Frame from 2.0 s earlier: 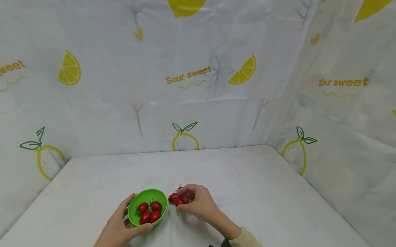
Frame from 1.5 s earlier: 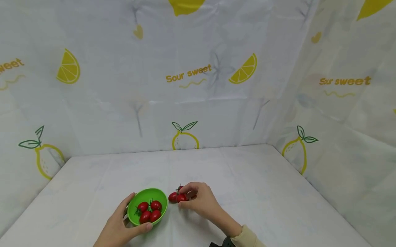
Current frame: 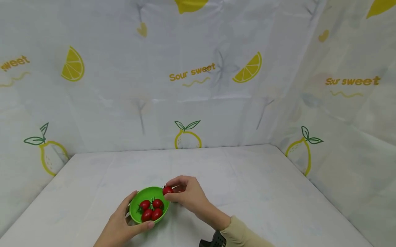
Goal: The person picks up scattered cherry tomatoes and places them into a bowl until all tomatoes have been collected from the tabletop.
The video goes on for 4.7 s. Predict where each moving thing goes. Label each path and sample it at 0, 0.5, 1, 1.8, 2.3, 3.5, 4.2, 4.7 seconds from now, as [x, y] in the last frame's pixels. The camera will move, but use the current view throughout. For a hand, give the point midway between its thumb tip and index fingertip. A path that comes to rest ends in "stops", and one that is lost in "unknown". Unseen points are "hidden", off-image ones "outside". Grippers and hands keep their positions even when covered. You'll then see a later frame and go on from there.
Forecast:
red cherry tomato: [168, 191] [163, 194] [162, 194] [160, 193] [151, 204] stops
right hand: [170, 192] [164, 195] [163, 194] [163, 194] [175, 187] [201, 188] [202, 191] [200, 195]

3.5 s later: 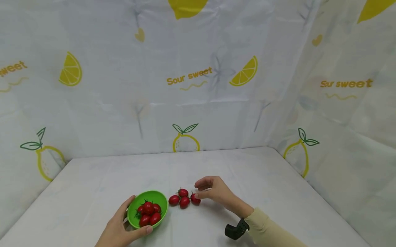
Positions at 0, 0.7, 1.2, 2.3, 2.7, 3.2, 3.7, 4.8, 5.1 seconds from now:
red cherry tomato: [196, 199] [196, 199] [195, 198] [195, 197] [195, 197] [195, 197] [195, 197] [185, 191] [181, 193]
right hand: [199, 191] [200, 194] [198, 198] [198, 198] [198, 198] [198, 198] [198, 198] [188, 193] [182, 196]

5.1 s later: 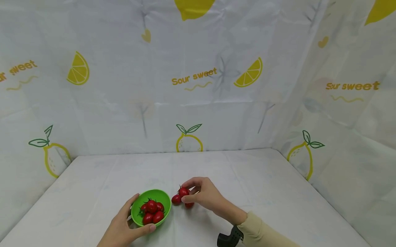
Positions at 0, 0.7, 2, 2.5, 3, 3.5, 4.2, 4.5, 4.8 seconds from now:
red cherry tomato: [184, 193] [171, 199] [164, 207] stops
right hand: [185, 195] [172, 201] [173, 201] [190, 192] [192, 196] [190, 202] [190, 207] stops

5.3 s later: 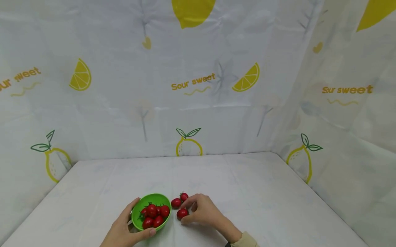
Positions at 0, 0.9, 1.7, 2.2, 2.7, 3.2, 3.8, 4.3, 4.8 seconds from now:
red cherry tomato: [183, 214] [184, 208] [183, 205] [181, 195] [167, 193] [163, 193] [161, 196] [159, 201] [159, 201]
right hand: [185, 217] [187, 211] [186, 208] [183, 198] [170, 196] [165, 196] [163, 198] [164, 199] [173, 190]

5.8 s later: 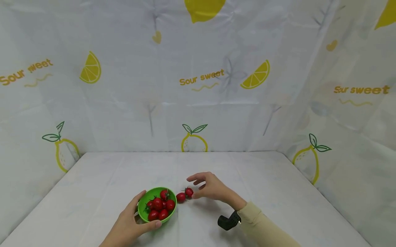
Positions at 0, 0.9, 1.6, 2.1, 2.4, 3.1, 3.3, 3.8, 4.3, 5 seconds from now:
red cherry tomato: [189, 193] [189, 193] [190, 191] [191, 188] [192, 186] [185, 183] [182, 183] [174, 186] [167, 193] [153, 215]
right hand: [193, 190] [193, 195] [192, 194] [192, 191] [193, 189] [186, 184] [183, 184] [175, 187] [169, 194] [174, 187]

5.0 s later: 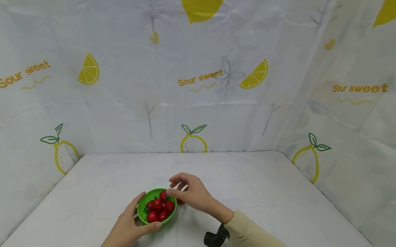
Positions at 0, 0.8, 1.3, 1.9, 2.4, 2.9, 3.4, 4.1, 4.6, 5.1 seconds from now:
red cherry tomato: [181, 200] [181, 200] [181, 200] [181, 200] [181, 200] [183, 198] [184, 193] [182, 185] [169, 195] [165, 201]
right hand: [173, 188] [191, 187] [188, 191] [184, 199] [185, 202] [186, 201] [188, 195] [185, 186] [172, 197] [169, 202]

